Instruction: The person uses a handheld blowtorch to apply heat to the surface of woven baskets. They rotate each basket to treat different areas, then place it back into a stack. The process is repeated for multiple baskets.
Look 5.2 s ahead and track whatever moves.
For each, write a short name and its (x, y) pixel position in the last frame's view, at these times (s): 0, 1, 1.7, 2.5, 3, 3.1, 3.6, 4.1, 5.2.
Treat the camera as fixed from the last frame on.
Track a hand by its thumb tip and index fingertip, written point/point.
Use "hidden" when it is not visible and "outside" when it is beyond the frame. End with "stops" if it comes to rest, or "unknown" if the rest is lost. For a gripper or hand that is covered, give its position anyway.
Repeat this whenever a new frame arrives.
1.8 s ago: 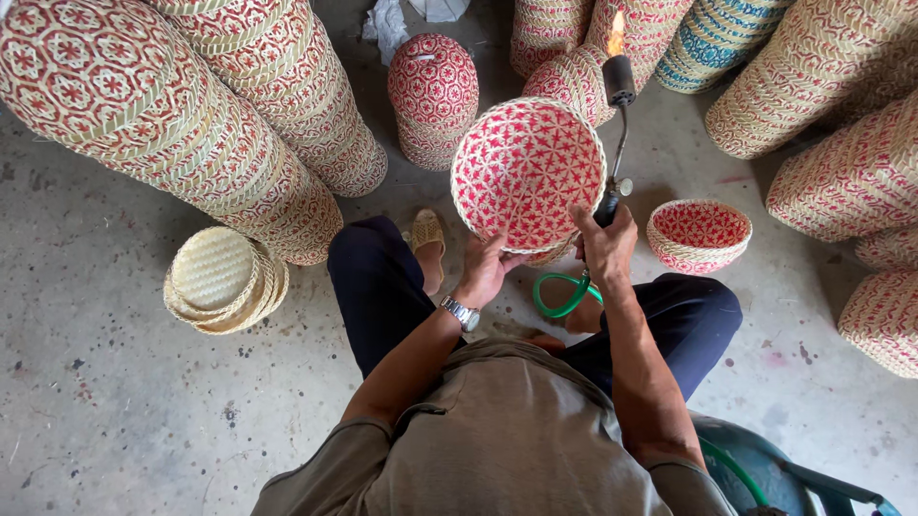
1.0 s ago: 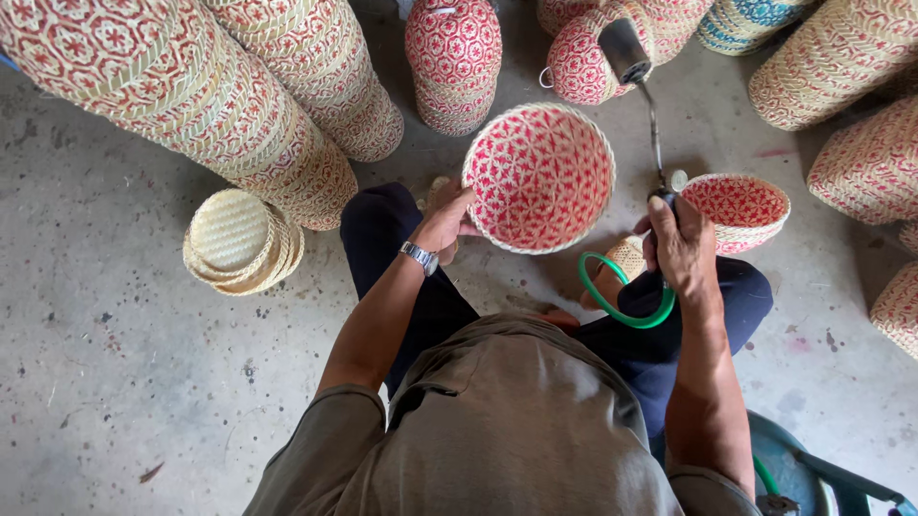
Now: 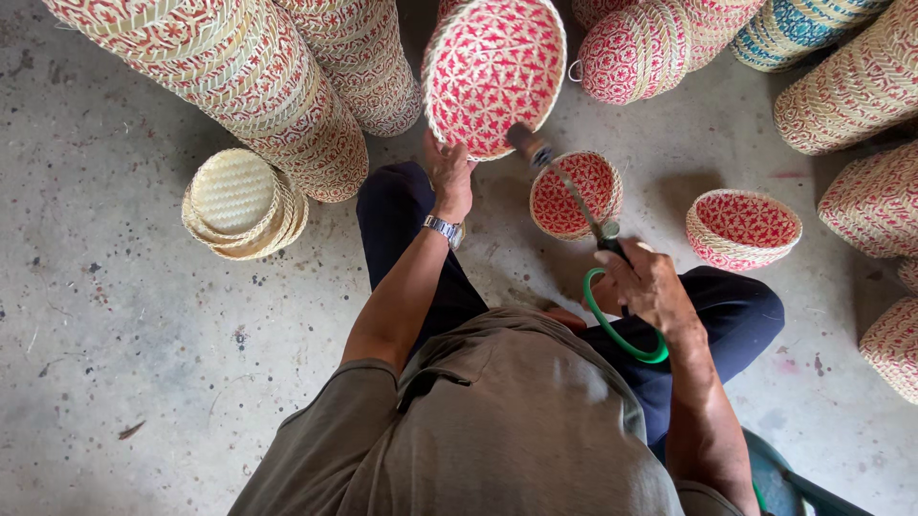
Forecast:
blowtorch with green hose: (591, 219) (596, 221) (633, 187) (662, 219) (655, 222) (661, 219) (639, 219) (646, 203) (670, 189)
red patterned woven dome basket with loop: (493, 76) (474, 69) (504, 89) (502, 95) (498, 114) (500, 111) (484, 84) (517, 114) (480, 83)
left hand: (463, 144)/(437, 122) (452, 138)/(432, 116) (448, 125)/(444, 107) (439, 53)/(441, 32) (484, 47)/(492, 20) (485, 48)/(493, 21) (502, 78)/(477, 40) (484, 114)/(489, 98) (385, 80)/(411, 67)
right hand: (602, 263)/(603, 253) (610, 257)/(611, 258) (638, 229)/(638, 255) (681, 270)/(667, 286) (675, 263)/(661, 281) (675, 261)/(662, 283) (655, 254)/(646, 280) (664, 236)/(658, 263) (688, 241)/(678, 267)

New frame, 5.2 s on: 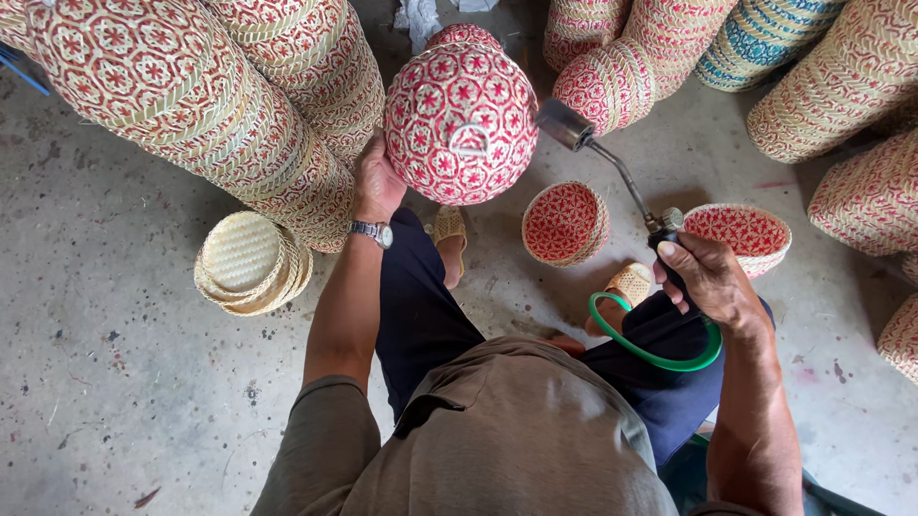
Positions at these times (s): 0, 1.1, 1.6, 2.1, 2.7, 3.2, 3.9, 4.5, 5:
blowtorch with green hose: (641, 204) (610, 233) (643, 199) (624, 223) (593, 195) (635, 214) (660, 171) (641, 195) (686, 122)
red patterned woven dome basket with loop: (460, 125) (463, 96) (468, 112) (455, 107) (481, 127) (457, 114) (482, 119) (476, 130) (491, 117)
left hand: (374, 130)/(396, 117) (393, 136)/(415, 119) (390, 115)/(403, 114) (399, 114)/(410, 117) (431, 139)/(441, 134) (395, 137)/(407, 128) (416, 129)/(429, 123) (415, 142)/(427, 133) (439, 119)/(446, 107)
right hand: (664, 249)/(659, 275) (634, 271)/(629, 294) (663, 241)/(655, 263) (648, 256)/(651, 281) (626, 234)/(631, 259) (656, 252)/(657, 280) (679, 204)/(681, 237) (663, 230)/(670, 260) (694, 157)/(685, 183)

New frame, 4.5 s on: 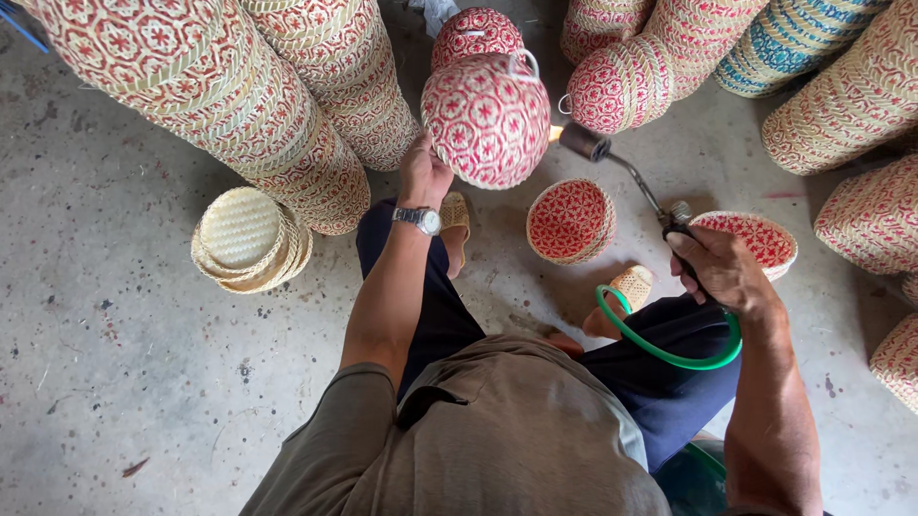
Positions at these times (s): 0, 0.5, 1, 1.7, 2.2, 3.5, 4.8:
blowtorch with green hose: (653, 201) (705, 129) (727, 102) (727, 96) (712, 110) (475, 76) (649, 216)
red patterned woven dome basket with loop: (486, 120) (503, 107) (475, 26) (479, 38) stops
red patterned woven dome basket with loop: (568, 221) (568, 221) (568, 221) (568, 221) (566, 233) (495, 268) (560, 246)
red patterned woven bowl basket: hidden hidden hidden hidden hidden (541, 280) (598, 240)
left hand: (424, 128)/(436, 120) (450, 106)/(458, 94) (431, 41)/(441, 32) (516, 97)/(495, 87) (603, 247)/(593, 245) (508, 249)/(507, 259) (589, 226)/(589, 236)
right hand: (672, 238)/(676, 269) (709, 165)/(697, 192) (729, 131)/(715, 145) (730, 123)/(718, 138) (711, 148)/(705, 161) (480, 113)/(490, 121) (595, 252)/(636, 260)

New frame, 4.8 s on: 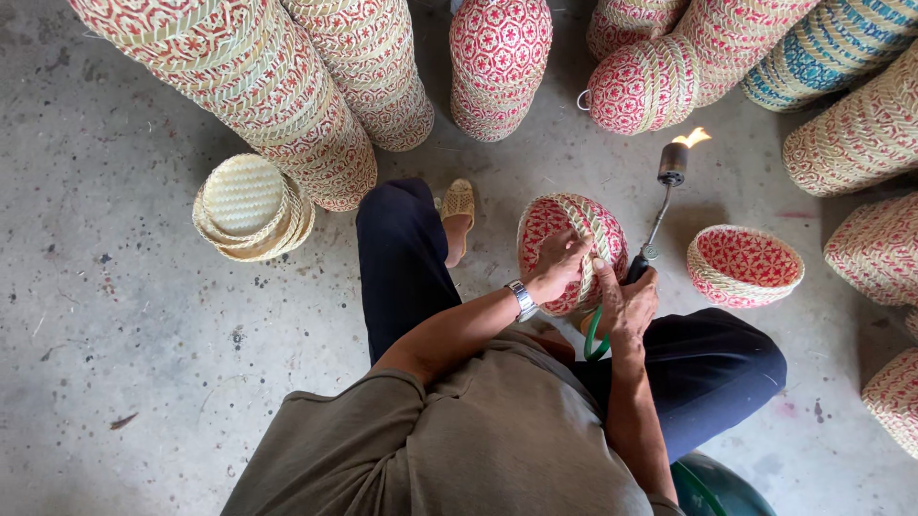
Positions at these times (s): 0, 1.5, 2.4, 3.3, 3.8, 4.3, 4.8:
blowtorch with green hose: (653, 232) (645, 226) (649, 220) (474, 76) (586, 90) (616, 211) (642, 225)
red patterned woven dome basket with loop: (562, 252) (564, 251) (506, 187) (446, 132) (461, 145) (487, 147) (472, 131)
red patterned woven bowl basket: (602, 247) (590, 251) (553, 220) stops
left hand: (591, 237)/(590, 247) (585, 240)/(583, 256) (486, 170)/(484, 182) (434, 138)/(438, 146) (446, 141)/(449, 147) (464, 122)/(467, 138) (400, 92)/(406, 124)
right hand: (595, 264)/(636, 275) (591, 255)/(640, 262) (626, 249)/(638, 265) (478, 103)/(490, 117) (580, 125)/(583, 146) (634, 245)/(633, 271) (658, 262)/(654, 289)

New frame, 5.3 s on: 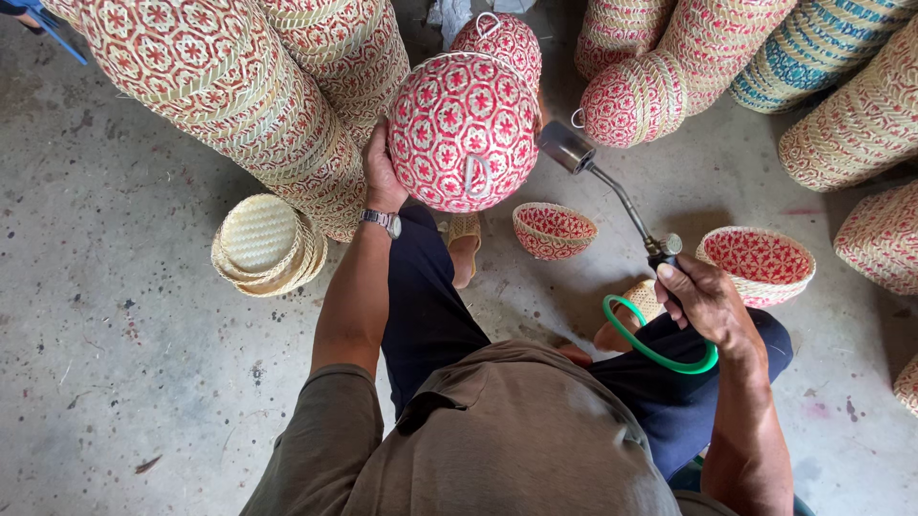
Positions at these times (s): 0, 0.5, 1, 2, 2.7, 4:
blowtorch with green hose: (641, 228) (637, 233) (612, 232) (630, 221) (630, 202) (642, 220)
red patterned woven dome basket with loop: (463, 132) (460, 107) (468, 110) (474, 106) (497, 117) (477, 105)
left hand: (377, 116)/(404, 108) (382, 122)/(410, 102) (396, 141)/(425, 115) (414, 110)/(428, 130) (468, 134)/(480, 137) (408, 120)/(425, 108)
right hand: (662, 263)/(662, 290) (652, 266)/(654, 293) (623, 277)/(626, 300) (649, 253)/(649, 279) (639, 246)/(644, 267) (658, 264)/(650, 282)

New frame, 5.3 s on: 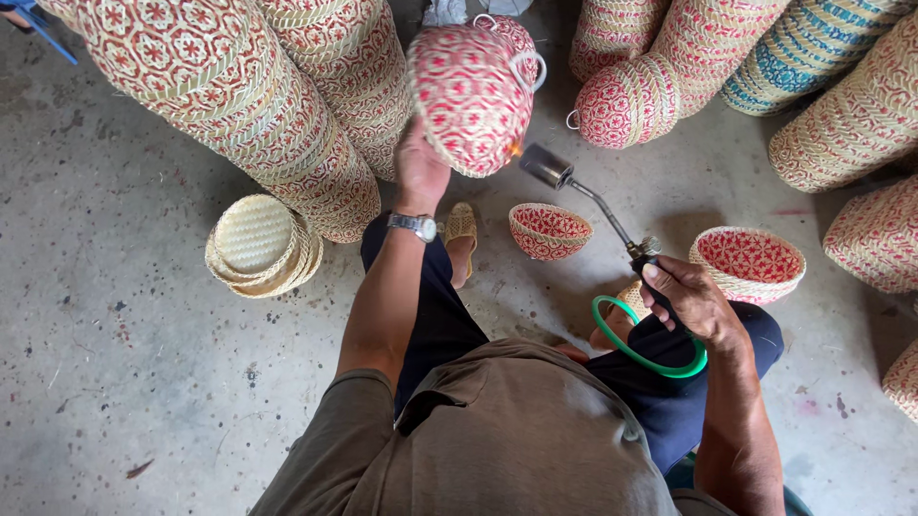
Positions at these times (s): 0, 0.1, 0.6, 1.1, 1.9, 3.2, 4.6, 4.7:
blowtorch with green hose: (624, 235) (630, 228) (632, 215) (646, 188) (641, 184) (654, 141) (660, 172) (613, 204)
red patterned woven dome basket with loop: (470, 100) (484, 112) (471, 127) (467, 95) (480, 97) (518, 128) (542, 197) (532, 182)
left hand: (417, 116)/(437, 99) (440, 123)/(458, 112) (486, 186)/(499, 167) (482, 185)/(486, 164) (483, 185)/(486, 169) (532, 224)/(533, 209) (490, 218)/(494, 208) (484, 208)/(478, 191)
right hand: (647, 266)/(645, 291) (647, 259)/(645, 285) (656, 254)/(658, 278) (656, 236)/(660, 260) (654, 221)/(662, 246) (625, 184)/(629, 206) (662, 219)/(659, 241) (630, 238)/(635, 252)

